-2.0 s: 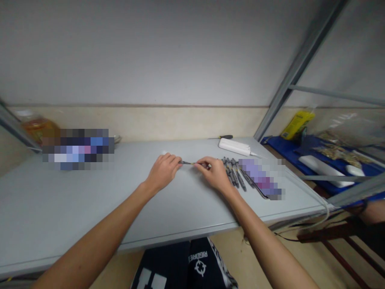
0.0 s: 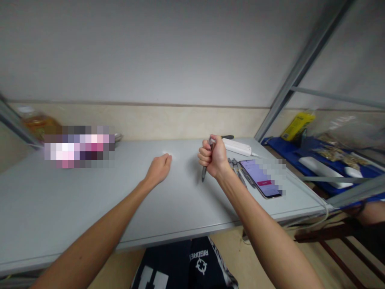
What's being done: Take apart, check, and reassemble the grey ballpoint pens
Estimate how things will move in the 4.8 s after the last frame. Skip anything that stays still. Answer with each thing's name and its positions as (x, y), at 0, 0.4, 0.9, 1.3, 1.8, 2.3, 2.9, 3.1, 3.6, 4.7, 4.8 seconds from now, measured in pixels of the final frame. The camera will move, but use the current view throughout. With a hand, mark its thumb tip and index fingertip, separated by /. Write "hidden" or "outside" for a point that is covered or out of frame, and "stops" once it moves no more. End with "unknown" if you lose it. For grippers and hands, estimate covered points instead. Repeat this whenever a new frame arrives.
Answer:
grey ballpoint pen: (207, 161) (206, 163) (207, 165) (208, 165) (208, 164) (214, 171) (214, 171) (214, 171) hidden hidden hidden
bunch of grey ballpoint pens: (239, 173) (239, 173) (239, 173) (239, 173) (239, 173) (234, 173) (231, 173) (232, 173) (228, 171) (222, 170) (221, 171)
right hand: (210, 135)/(212, 148) (208, 137)/(210, 149) (208, 140)/(211, 150) (210, 141)/(211, 150) (207, 162)/(205, 152) (206, 167)/(221, 152) (209, 168)/(223, 156) (210, 168)/(223, 158) (211, 167)/(226, 161) (216, 167)/(221, 157) (214, 168)/(218, 155)

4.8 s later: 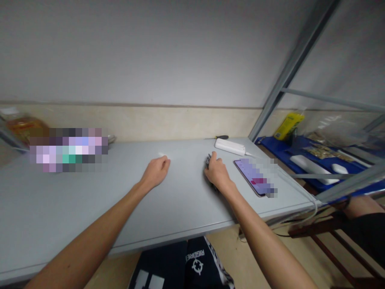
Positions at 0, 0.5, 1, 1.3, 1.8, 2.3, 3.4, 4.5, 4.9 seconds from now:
bunch of grey ballpoint pens: (214, 171) (206, 173) (186, 162) (179, 162) (180, 164) (179, 164) (179, 162) (175, 161) (176, 161)
left hand: (170, 160)/(167, 169) (170, 160)/(167, 169) (179, 179)/(187, 161) (184, 190)/(189, 163) (188, 177)/(194, 163) (184, 177)/(189, 161) (185, 175)/(188, 162) (182, 172)/(182, 157) (178, 170)/(183, 161)
right hand: (209, 168)/(213, 155) (197, 171)/(198, 154) (178, 159)/(184, 140) (171, 158)/(182, 140) (167, 167)/(184, 142) (162, 164)/(173, 148) (168, 158)/(183, 140) (159, 159)/(170, 150) (162, 162)/(169, 153)

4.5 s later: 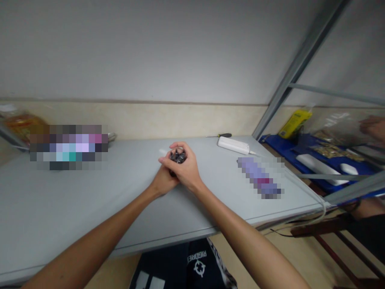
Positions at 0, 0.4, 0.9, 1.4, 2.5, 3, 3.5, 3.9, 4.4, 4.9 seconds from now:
bunch of grey ballpoint pens: (177, 162) (177, 162) (173, 162) (171, 166) (135, 171) (127, 174) stops
grey ballpoint pen: hidden hidden hidden hidden hidden hidden (141, 176) (145, 180) (180, 156) (185, 158)
left hand: (184, 172)/(184, 156) (180, 170)/(185, 160) (167, 165)/(170, 161) (172, 167)/(168, 165) (150, 165)/(142, 165) (149, 161)/(129, 158) (137, 169)/(133, 157) (137, 171)/(140, 158) (139, 172)/(137, 150) (177, 165)/(184, 154)
right hand: (159, 159)/(171, 149) (163, 162)/(170, 152) (171, 161)/(178, 146) (170, 158)/(175, 156) (173, 160)/(175, 157) (168, 170)/(171, 159) (141, 188)/(135, 179) (157, 177)/(153, 177) (189, 159)/(184, 159) (188, 164)/(191, 166)

